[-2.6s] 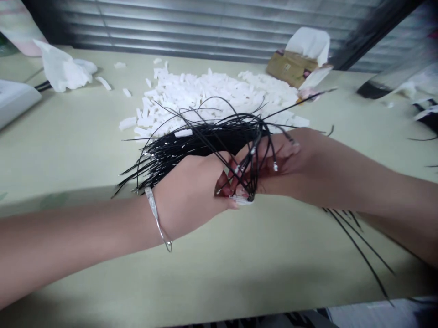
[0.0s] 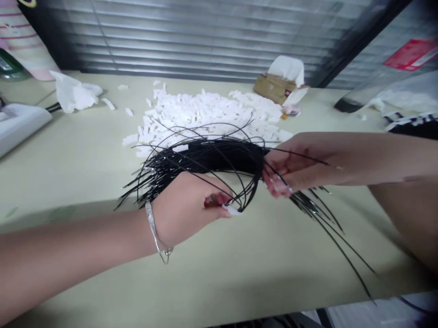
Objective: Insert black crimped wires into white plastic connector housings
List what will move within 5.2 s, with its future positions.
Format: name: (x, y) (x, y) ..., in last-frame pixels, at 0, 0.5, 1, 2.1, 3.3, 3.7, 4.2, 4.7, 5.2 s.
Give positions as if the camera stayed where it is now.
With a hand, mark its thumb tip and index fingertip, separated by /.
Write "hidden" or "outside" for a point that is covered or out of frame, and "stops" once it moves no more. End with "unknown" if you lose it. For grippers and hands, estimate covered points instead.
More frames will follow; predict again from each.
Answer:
white connector with black wires attached: (240, 206) (241, 202) (229, 174) (237, 189) (237, 194) (247, 210) (244, 198) (244, 197) (243, 194)
black crimped wire: hidden hidden hidden hidden hidden (176, 162) (243, 97) (255, 157) (270, 156)
right hand: (273, 190)/(288, 198) (260, 186)/(258, 195) (289, 160)/(287, 159) (261, 170)/(260, 181) (249, 171)/(247, 183) (178, 172)/(176, 171) (240, 107)/(241, 120) (265, 154)/(248, 164) (278, 155)/(277, 167)

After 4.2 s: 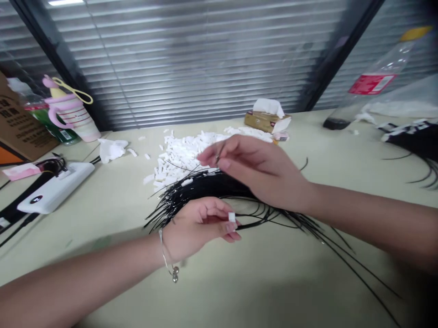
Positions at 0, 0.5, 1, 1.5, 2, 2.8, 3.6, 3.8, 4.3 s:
white connector with black wires attached: (240, 221) (240, 220) (238, 218) (234, 213) stops
black crimped wire: (218, 159) (242, 188) (254, 186) (275, 190) (273, 191) (272, 192) (273, 193) (272, 194) (277, 194)
left hand: (246, 226)/(234, 218) (243, 222)/(235, 214) (242, 220)/(235, 212) (238, 214)/(231, 206) (237, 215)/(232, 206) (237, 216)/(232, 210) stops
right hand: (218, 163)/(219, 171) (248, 185)/(239, 193) (259, 185)/(261, 194) (278, 187)/(287, 192) (278, 191)/(289, 196) (279, 192)/(287, 205) (277, 191)/(286, 202) (279, 192)/(285, 202) (279, 191)/(291, 194)

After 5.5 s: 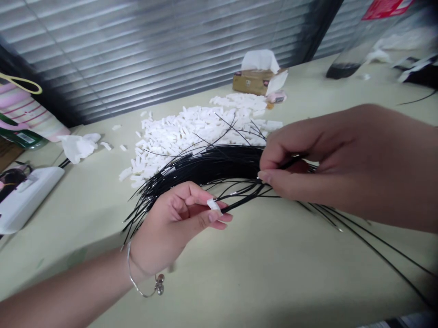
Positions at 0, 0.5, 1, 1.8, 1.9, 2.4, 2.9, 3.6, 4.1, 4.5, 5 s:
black crimped wire: (258, 179) (246, 166) (244, 168) (229, 190) (231, 188) (224, 199) (218, 204) hidden hidden hidden hidden
left hand: (226, 211)/(212, 206) (224, 209)/(226, 193) (224, 211)/(227, 199) (221, 211)/(218, 207) (222, 211)/(217, 206) (225, 209)/(212, 195) (222, 212)/(213, 203) (220, 205)/(213, 199) (224, 207)/(221, 198) (222, 209)/(222, 200) (224, 213)/(227, 209)
right hand: (265, 176)/(274, 191) (254, 160)/(261, 177) (250, 175)/(241, 179) (232, 181)/(242, 198) (235, 181)/(244, 196) (230, 188)/(235, 201) (224, 194)/(230, 208) (192, 138)/(191, 146) (241, 199)/(247, 215) (239, 198)/(246, 214) (237, 201)/(244, 219)

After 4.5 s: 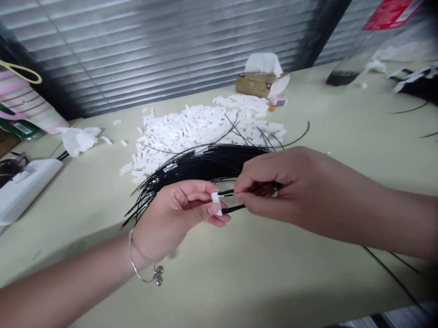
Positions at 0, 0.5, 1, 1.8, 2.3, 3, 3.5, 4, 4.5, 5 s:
left hand: (225, 205)/(225, 196) (226, 209)/(229, 205) (232, 207)/(221, 200) (229, 206)/(220, 199) (226, 202)/(218, 190) (227, 201)/(220, 191) (223, 199)/(214, 185) unknown
right hand: (242, 194)/(248, 210) (240, 198)/(246, 215) (238, 126)/(238, 133) (224, 115)/(225, 126) (267, 170)/(256, 193) (260, 178)/(260, 193) (268, 138)/(259, 144) (287, 72)/(274, 72) unknown

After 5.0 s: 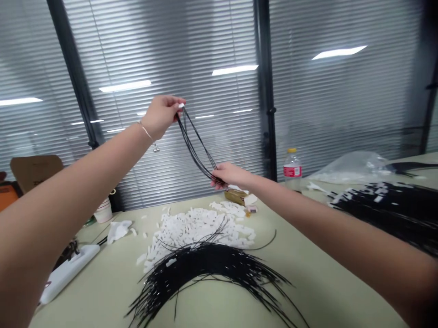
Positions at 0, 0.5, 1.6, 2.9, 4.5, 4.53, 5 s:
white connector with black wires attached: (192, 141) (188, 167) outside (200, 320) outside outside (201, 318)
left hand: (179, 107)/(188, 107) (182, 134)/(186, 132) outside (201, 315)/(203, 317) (203, 326)/(202, 325) (204, 326)/(202, 325) (193, 327)/(198, 320)
right hand: (206, 172)/(205, 175) (224, 174)/(220, 175) (231, 292)/(233, 293) (209, 306)/(214, 325) (209, 324)/outside (209, 324)/outside (208, 314)/(207, 298)

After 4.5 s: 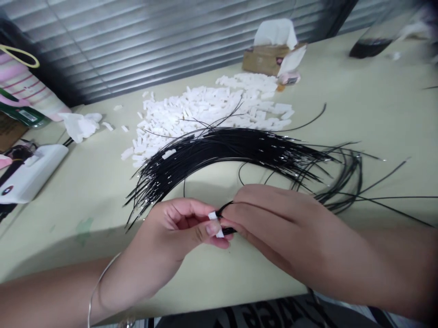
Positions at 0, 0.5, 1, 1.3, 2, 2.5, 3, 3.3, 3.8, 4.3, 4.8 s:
white connector with black wires attached: (222, 224) (224, 218) (227, 221) (217, 43) hidden hidden hidden hidden hidden outside outside
left hand: (229, 223)/(223, 219) (212, 225)/(225, 226) (196, 228)/(235, 232) (179, 7)/(195, 4) unknown
right hand: (237, 219)/(241, 243) (246, 219)/(238, 195) (260, 199)/(251, 224) (356, 269)/(319, 272) (188, 194)/(173, 192) unknown

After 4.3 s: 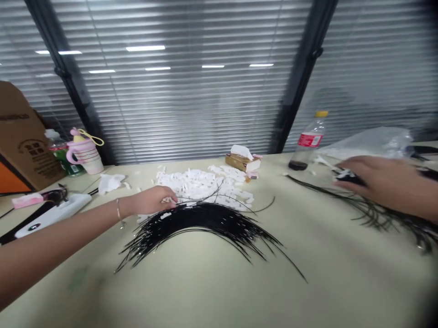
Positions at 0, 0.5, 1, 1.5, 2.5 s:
white connector with black wires attached: (346, 193) (316, 190) stops
small white connector housing: hidden (255, 190) (218, 209) (169, 261) (168, 258)
left hand: (179, 203)/(180, 204) (185, 323)/(197, 308) (178, 267)/(185, 248) (173, 268)/(175, 257) (174, 254)/(179, 261)
right hand: (314, 184)/(319, 179) (250, 194)/(256, 197) (217, 212)/(219, 208) (163, 258)/(176, 256) (179, 196)/(179, 192)

